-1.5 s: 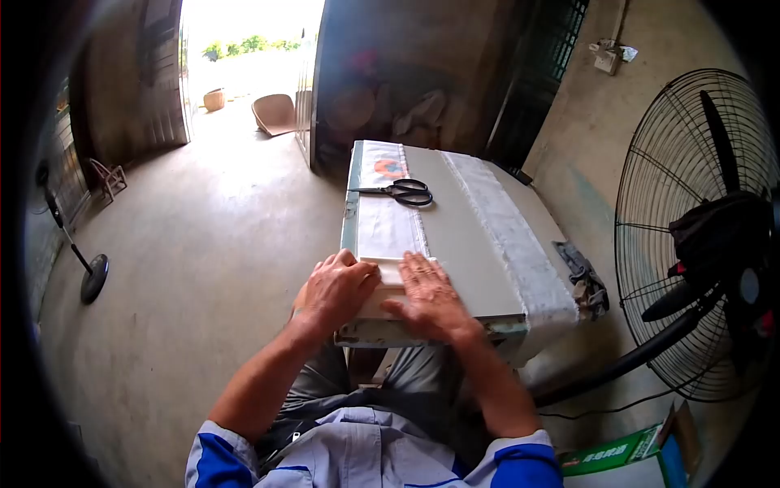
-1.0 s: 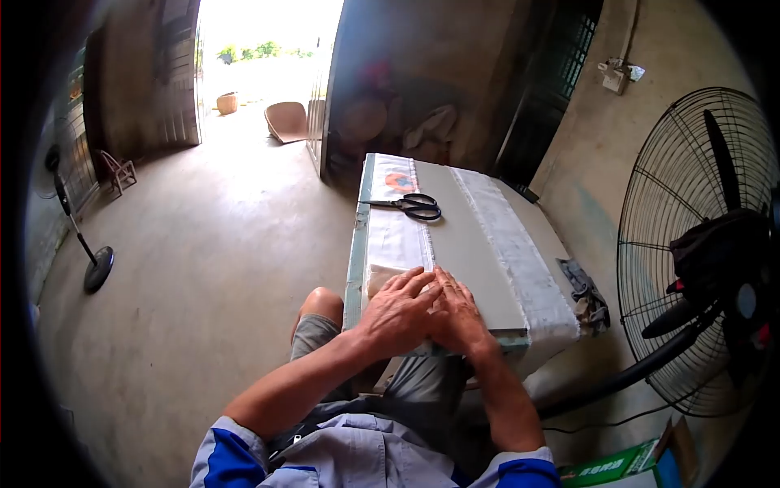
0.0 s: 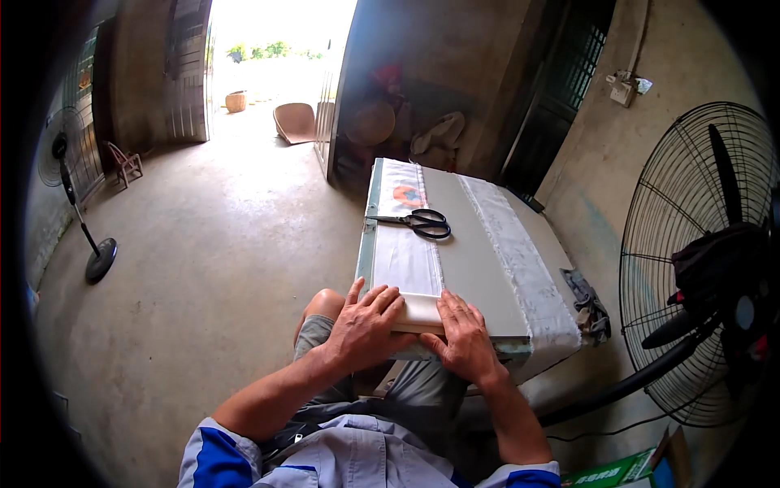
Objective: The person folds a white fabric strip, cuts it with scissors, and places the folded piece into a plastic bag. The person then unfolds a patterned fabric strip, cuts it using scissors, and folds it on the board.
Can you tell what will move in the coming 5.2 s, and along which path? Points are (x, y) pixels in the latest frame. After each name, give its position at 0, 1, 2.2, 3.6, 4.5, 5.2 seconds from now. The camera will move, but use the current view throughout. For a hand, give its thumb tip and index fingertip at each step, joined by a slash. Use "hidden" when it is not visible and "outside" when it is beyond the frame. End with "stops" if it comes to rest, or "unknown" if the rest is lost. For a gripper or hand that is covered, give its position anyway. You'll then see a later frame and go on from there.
left hand: (413, 335)/(402, 303) (389, 321)/(394, 304) (391, 289)/(384, 258) (436, 321)/(411, 276) (407, 343)/(401, 312) (392, 305)/(393, 283)
right hand: (424, 335)/(442, 299) (445, 326)/(448, 302) (442, 296)/(460, 276) (423, 318)/(438, 281) (438, 342)/(445, 308) (446, 305)/(459, 279)

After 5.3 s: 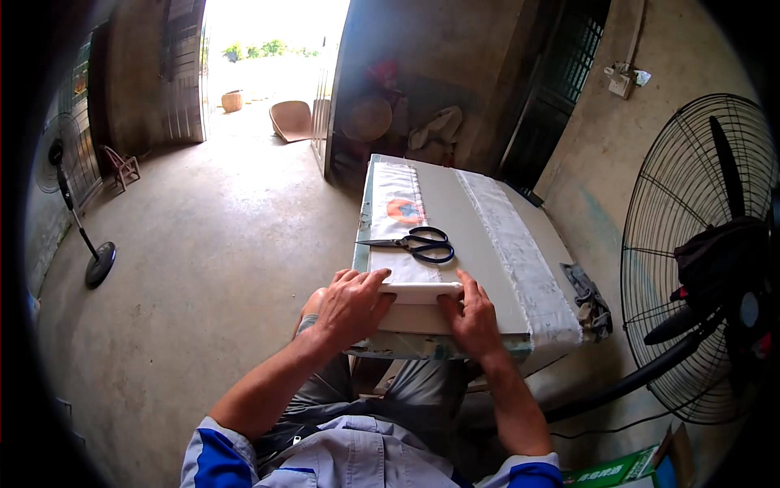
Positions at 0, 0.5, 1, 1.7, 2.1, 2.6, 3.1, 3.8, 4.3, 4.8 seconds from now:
white fabric strip with orange print: (405, 255) (404, 250) (400, 235) (397, 234) (392, 236) (402, 238) (407, 240) (410, 234) (403, 228) (402, 225)
black-handled scissors: (412, 243) (412, 243) (412, 243) (412, 243) (395, 219) (420, 221) (420, 221) (420, 221) (420, 217) (413, 179)
left hand: (389, 298)/(385, 271) (389, 289)/(375, 252) (422, 308)/(422, 273) (432, 320)/(422, 277) (431, 319)/(420, 275) (430, 322)/(420, 278) (425, 317)/(419, 274) (425, 324)/(423, 279) (432, 326)/(429, 281) (431, 324)/(427, 282)
right hand: (442, 298)/(460, 270) (439, 288)/(459, 264) (435, 290)/(436, 278) (434, 270)/(435, 256) (411, 238)/(413, 230) (417, 186)/(419, 182) (417, 171)/(423, 171) (423, 174)/(431, 167) (429, 235)/(425, 222) (416, 184)/(413, 185)

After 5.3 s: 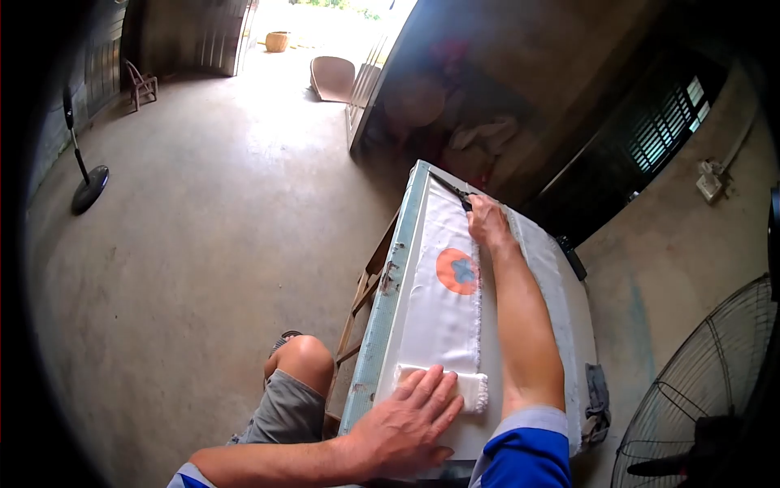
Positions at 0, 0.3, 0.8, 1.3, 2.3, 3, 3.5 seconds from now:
white fabric strip with orange print: (444, 303) (449, 318) (452, 367) (450, 386) (454, 373) (448, 359) (452, 361)
left hand: (447, 449)/(457, 396) (446, 450)/(461, 401) (439, 458)/(454, 428) (405, 462)/(429, 442) (397, 430)/(406, 409) (406, 401)/(412, 364) (409, 409)/(408, 393)
right hand: (470, 212)/(468, 199) (468, 310)/(469, 288) (460, 443)/(469, 414) (451, 466)/(469, 433) (476, 433)/(496, 406) (465, 413)/(486, 389) (403, 446)/(454, 382)

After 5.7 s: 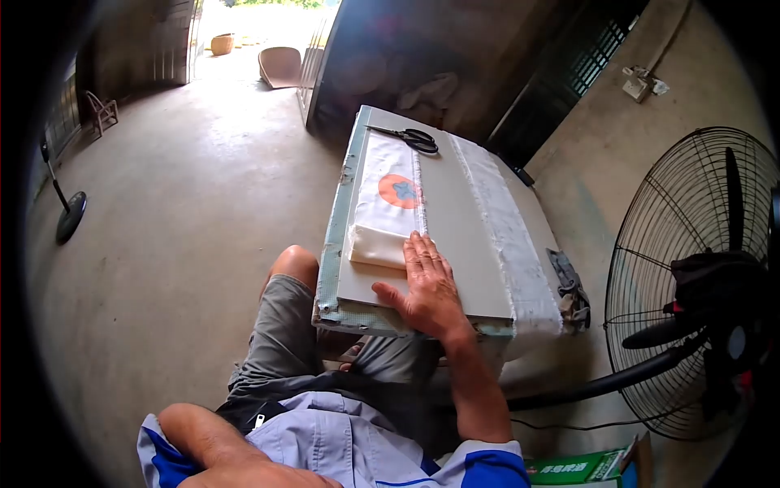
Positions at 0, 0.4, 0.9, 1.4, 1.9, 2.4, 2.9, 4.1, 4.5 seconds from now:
left hand: outside (407, 336)/(420, 309) (398, 269)/(402, 252) (390, 289)/(400, 249) (373, 287)/(388, 259) (364, 249)/(376, 222) (367, 233)/(362, 188) (397, 273)/(393, 231) (388, 273)/(388, 232)
right hand: (373, 287)/(408, 240) (380, 288)/(410, 242) (383, 286)/(408, 240) (392, 300)/(412, 253) (420, 295)/(424, 255) (428, 264)/(445, 236) (422, 249)/(454, 225) (395, 273)/(421, 231) (397, 280)/(422, 237)

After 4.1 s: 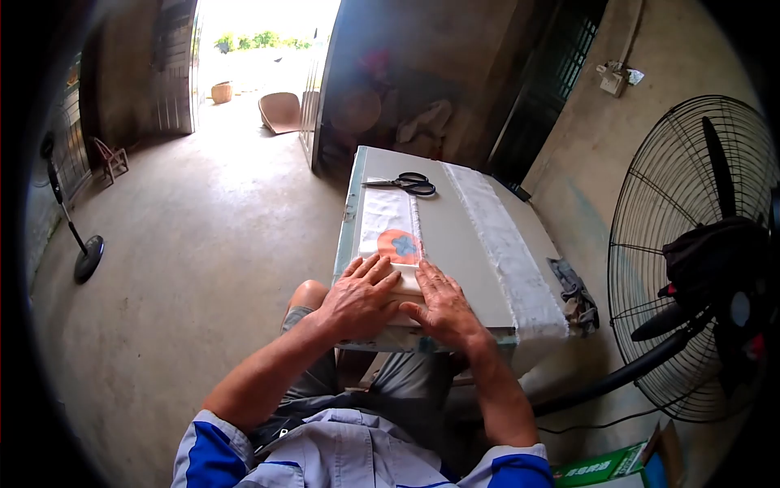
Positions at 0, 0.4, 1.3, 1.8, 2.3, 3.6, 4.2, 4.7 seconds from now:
white fabric strip with orange print: (391, 242) (390, 247) (389, 252) (390, 245) (390, 240) (387, 239) (388, 245) (389, 258)
left hand: (401, 307)/(395, 273) (393, 307)/(390, 275) (367, 314)/(376, 291) (362, 287)/(367, 266) (366, 273)/(356, 232) (398, 296)/(397, 262) (390, 302)/(394, 272) (375, 320)/(385, 291)
right hand: (399, 307)/(420, 268) (401, 312)/(420, 273) (420, 319)/(425, 291) (429, 293)/(437, 268) (425, 278)/(444, 255) (393, 297)/(409, 260) (400, 309)/(416, 272) (415, 324)/(418, 289)

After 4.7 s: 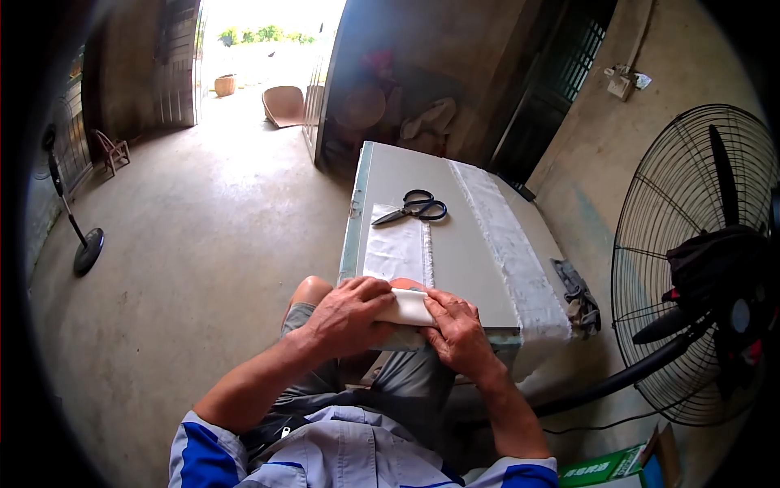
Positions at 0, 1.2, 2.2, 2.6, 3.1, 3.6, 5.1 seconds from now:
white fabric strip with orange print: (399, 268) (402, 257) (400, 253) (398, 254) (396, 252) (397, 263) (406, 261)
left hand: (385, 329)/(395, 302) (373, 280)/(369, 249) (405, 299)/(406, 270) (404, 299)/(404, 270) (401, 298)/(404, 271) (398, 309)/(400, 288) (385, 276)/(389, 237)
right hand: (424, 332)/(426, 298) (433, 286)/(449, 263) (434, 278)/(446, 262) (430, 285)/(435, 262) (417, 294)/(422, 269) (414, 314)/(423, 282) (433, 281)/(453, 257)

